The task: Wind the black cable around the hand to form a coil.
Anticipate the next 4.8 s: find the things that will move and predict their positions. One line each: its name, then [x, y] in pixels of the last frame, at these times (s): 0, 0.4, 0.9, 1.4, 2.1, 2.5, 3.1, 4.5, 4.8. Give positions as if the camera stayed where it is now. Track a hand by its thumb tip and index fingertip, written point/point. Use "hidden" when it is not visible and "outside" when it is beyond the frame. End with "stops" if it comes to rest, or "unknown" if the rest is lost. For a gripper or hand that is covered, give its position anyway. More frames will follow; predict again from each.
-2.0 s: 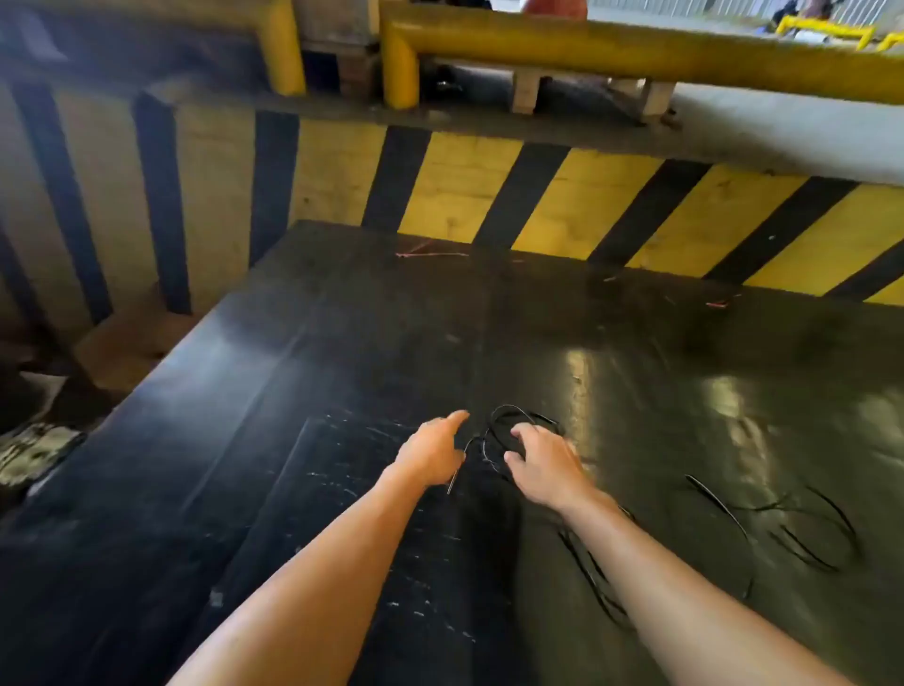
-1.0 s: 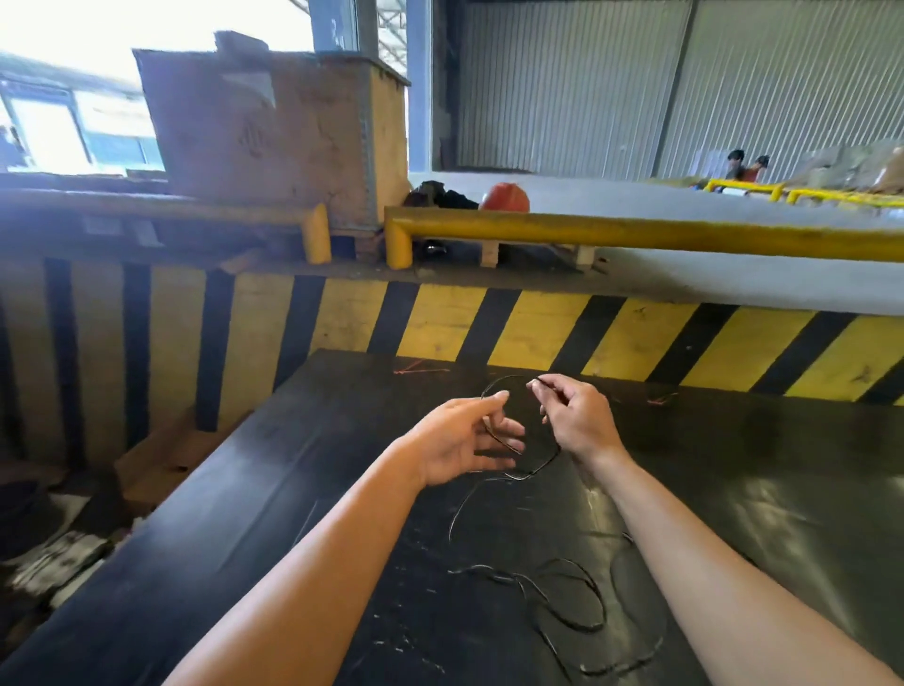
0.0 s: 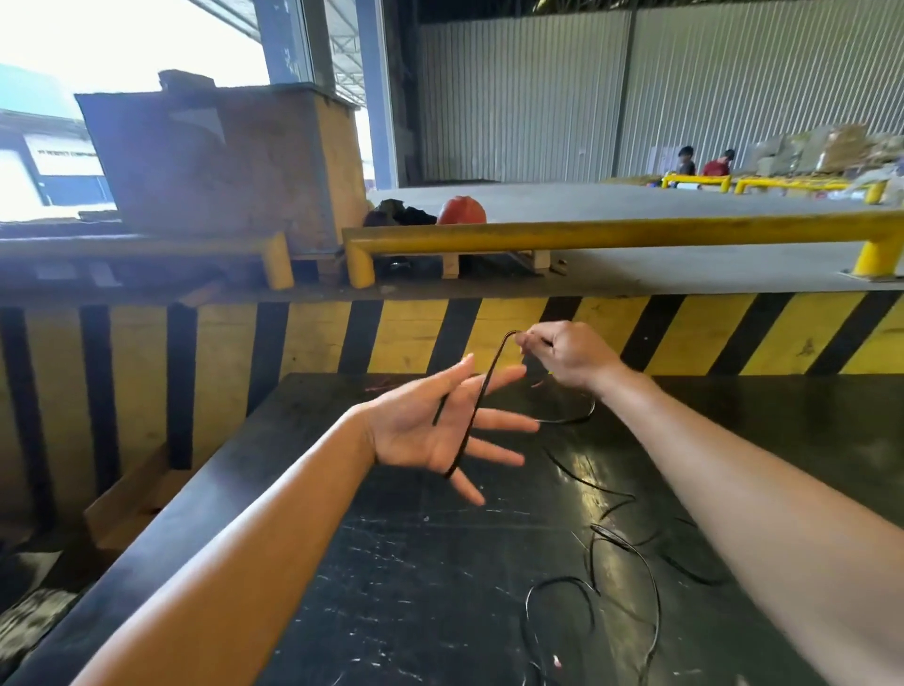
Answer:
black cable: [565, 474] [541, 483] [533, 451] [439, 433] [436, 355] [436, 431] [435, 349] [513, 368] [459, 301]
left hand: [474, 359]/[527, 372] [382, 289]/[405, 284] [487, 348]/[539, 369] [392, 320]/[413, 323] [411, 276]/[453, 275] [457, 364]/[480, 390] [429, 285]/[462, 290] [503, 285]/[563, 310] [432, 244]/[462, 246]
right hand: [515, 338]/[520, 355] [515, 468]/[531, 494] [507, 307]/[517, 328] [488, 463]/[505, 485] [454, 434]/[478, 486] [496, 367]/[508, 370] [465, 463]/[487, 478] [529, 310]/[544, 341] [482, 398]/[508, 429]

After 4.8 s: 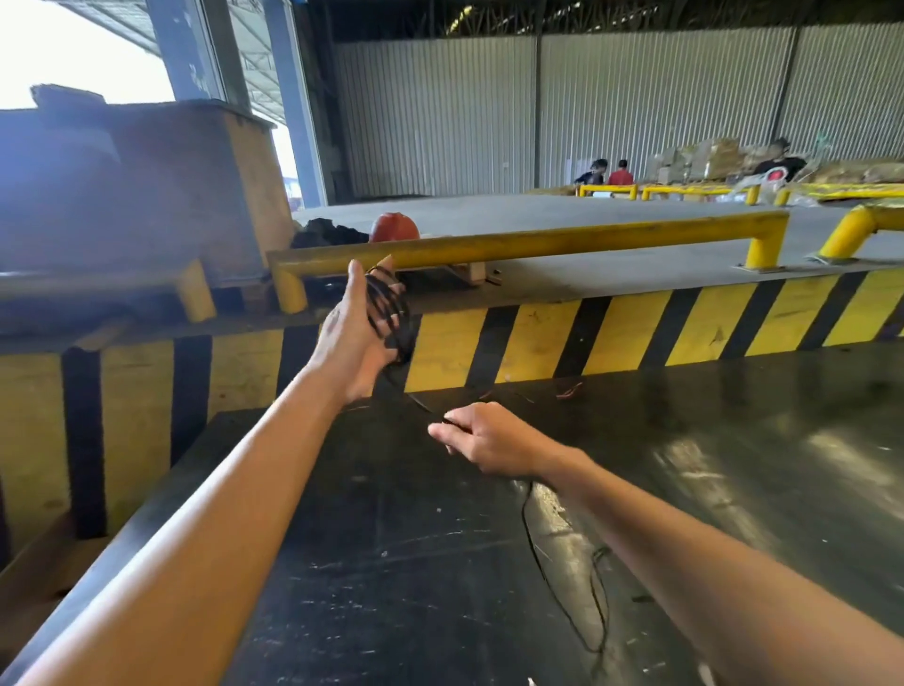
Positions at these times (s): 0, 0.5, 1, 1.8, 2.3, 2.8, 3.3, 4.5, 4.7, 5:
black cable: [393, 325] [441, 398] [387, 421] [398, 396] [438, 455] [406, 405] [447, 439] [464, 456] [465, 475] [467, 485]
left hand: [358, 268]/[392, 267] [420, 324]/[483, 341] [402, 363]/[425, 392] [384, 340]/[416, 349] [435, 379]/[491, 411] [401, 349]/[426, 362] [450, 368]/[508, 430] [457, 350]/[464, 408] [489, 388]/[456, 448] [472, 398]/[448, 448]
right hand: [428, 424]/[457, 455] [470, 337]/[480, 365] [476, 388]/[484, 397] [458, 434]/[472, 447] [457, 372]/[475, 385] [435, 461]/[452, 464] [473, 393]/[460, 409] [475, 426]/[470, 428] [470, 444]/[462, 435] [482, 475]/[482, 472]

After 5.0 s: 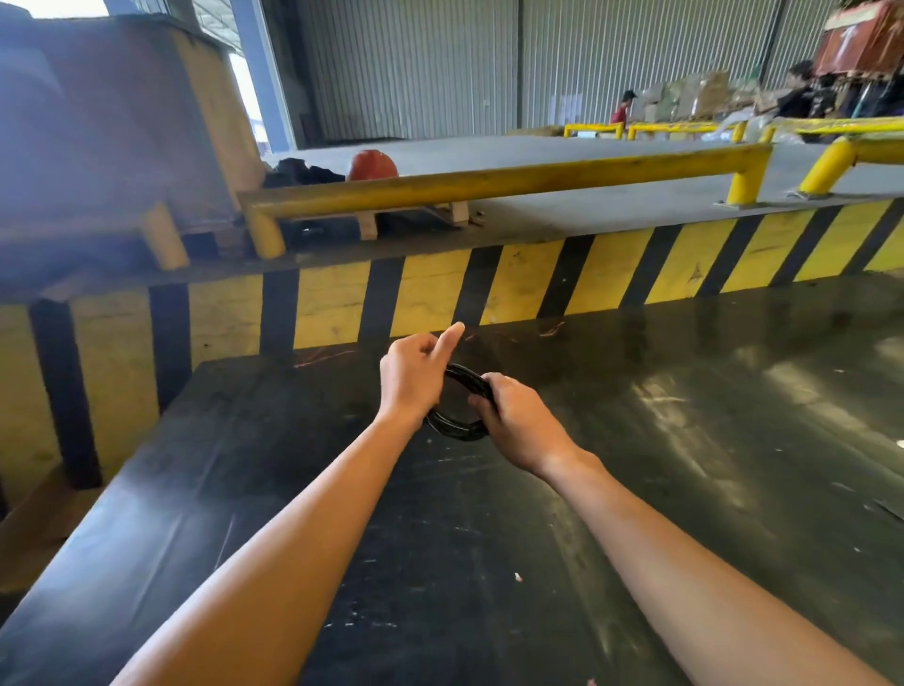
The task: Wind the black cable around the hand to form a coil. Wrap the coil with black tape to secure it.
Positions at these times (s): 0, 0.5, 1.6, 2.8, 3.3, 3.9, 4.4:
black cable: [459, 403] [477, 510] [563, 608] [555, 333] [543, 318] [554, 313] [553, 314]
black and white tape strip: hidden outside [641, 528] [622, 264] [635, 204] [645, 204] [658, 188]
left hand: [461, 320]/[440, 370] [509, 464]/[493, 475] [610, 535]/[597, 519] [598, 263]/[600, 278] [583, 254]/[580, 268] [595, 251]/[589, 267] [596, 250]/[590, 265]
right hand: [472, 393]/[473, 392] [537, 526]/[551, 521] [626, 511]/[633, 504] [627, 242]/[612, 255] [634, 214]/[649, 202] [633, 211]/[629, 190] [632, 205]/[634, 212]

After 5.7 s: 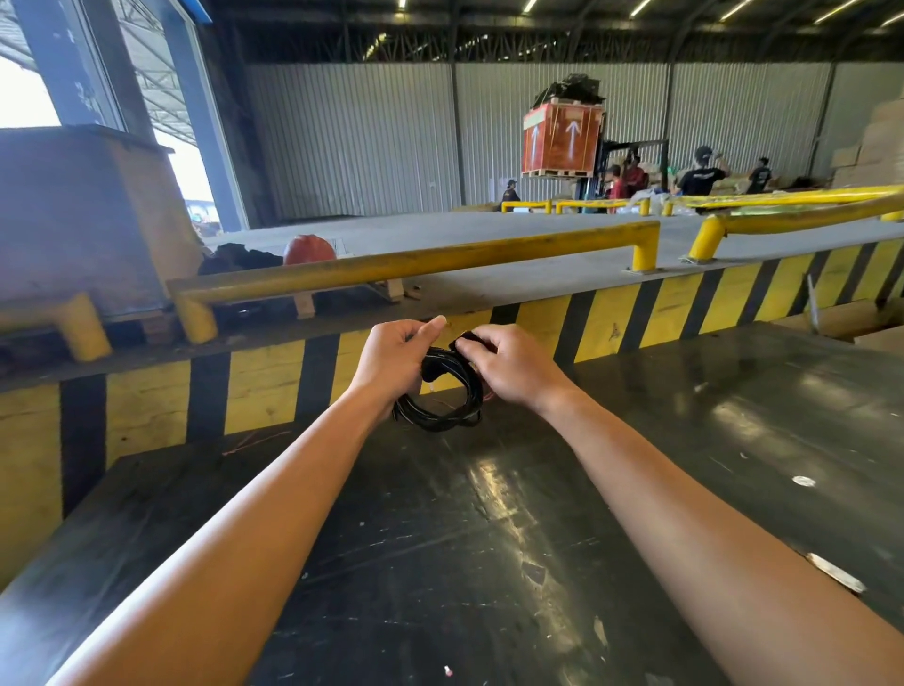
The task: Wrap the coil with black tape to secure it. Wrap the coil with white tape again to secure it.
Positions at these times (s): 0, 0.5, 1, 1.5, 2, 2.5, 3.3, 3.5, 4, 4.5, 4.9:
black cable: [439, 389] [429, 389] [426, 393] [433, 400] [421, 539] outside [421, 510] [432, 465] [436, 454] [432, 440] [439, 436]
black and white tape strip: [456, 348] [429, 361] [425, 359] [439, 444] [451, 523] outside [455, 518] [465, 472] [471, 462] [464, 444] [466, 443]
white and black tape strip: hidden hidden hidden hidden outside outside [437, 464] [442, 425] [440, 418] [434, 401] [454, 399]
left hand: [441, 313]/[442, 343] [425, 316]/[428, 352] [415, 313]/[427, 345] [433, 323]/[431, 353] [401, 532]/[411, 526] outside [417, 461]/[434, 465] [430, 415]/[446, 415] [427, 401]/[449, 410] [426, 378]/[445, 389] [434, 376]/[453, 394]
right hand: [456, 338]/[452, 355] [429, 374]/[434, 342] [434, 340]/[436, 348] [443, 353]/[445, 359] [469, 513]/[471, 533] outside [441, 436]/[445, 436] [445, 399]/[450, 401] [436, 392]/[444, 390] [433, 394]/[431, 381] [466, 363]/[458, 385]

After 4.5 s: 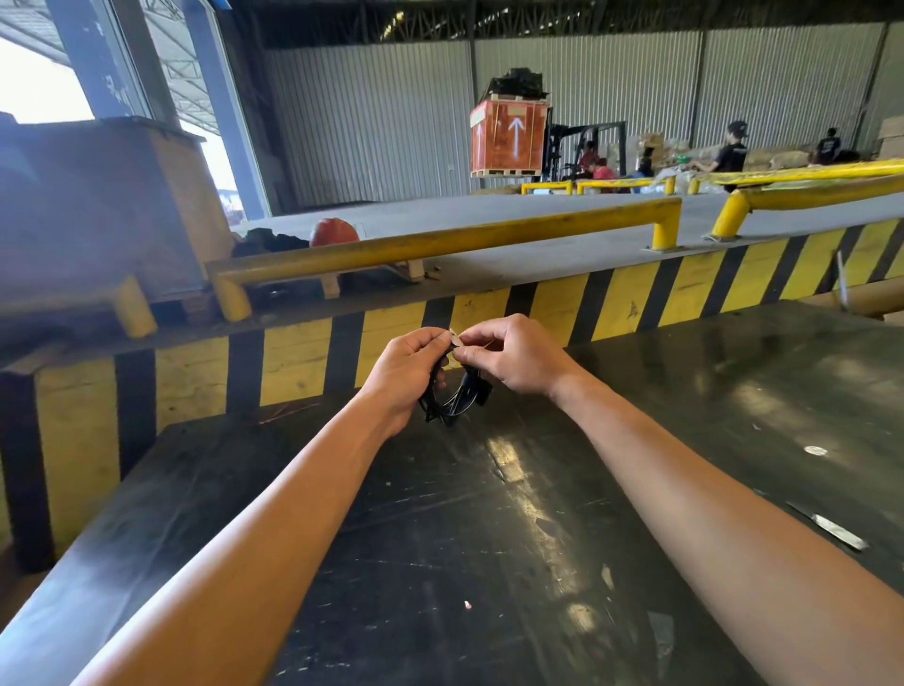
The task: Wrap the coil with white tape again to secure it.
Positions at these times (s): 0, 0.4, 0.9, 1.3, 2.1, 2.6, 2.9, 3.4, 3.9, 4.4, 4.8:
black cable: [453, 388] [460, 384] [452, 377] [449, 377] [483, 357] [462, 341] [478, 344] [474, 359] [472, 389] [471, 426] [457, 438]
black and white tape strip: [482, 392] [484, 390] [476, 391] [476, 393] [460, 379] [450, 371] [464, 373] hidden hidden hidden hidden
white and black tape strip: [456, 342] [473, 341] [498, 321] [529, 305] [526, 297] [487, 343] [481, 334] [490, 326] [469, 353] [482, 392] [470, 412]
left hand: [448, 335]/[465, 343] [456, 332]/[472, 347] [454, 333]/[467, 349] [466, 336]/[466, 343] [471, 357]/[480, 354] [452, 336]/[449, 332] [469, 331]/[466, 328] [458, 337]/[445, 322] [464, 359]/[440, 304] [471, 399]/[454, 312] [451, 423]/[437, 376]
right hand: [454, 346]/[452, 337] [483, 321]/[476, 341] [496, 330]/[507, 307] [519, 311]/[510, 321] [510, 302]/[511, 311] [495, 330]/[509, 335] [480, 331]/[497, 335] [484, 328]/[486, 342] [480, 355]/[469, 344] [474, 378]/[473, 376] [470, 395]/[465, 384]

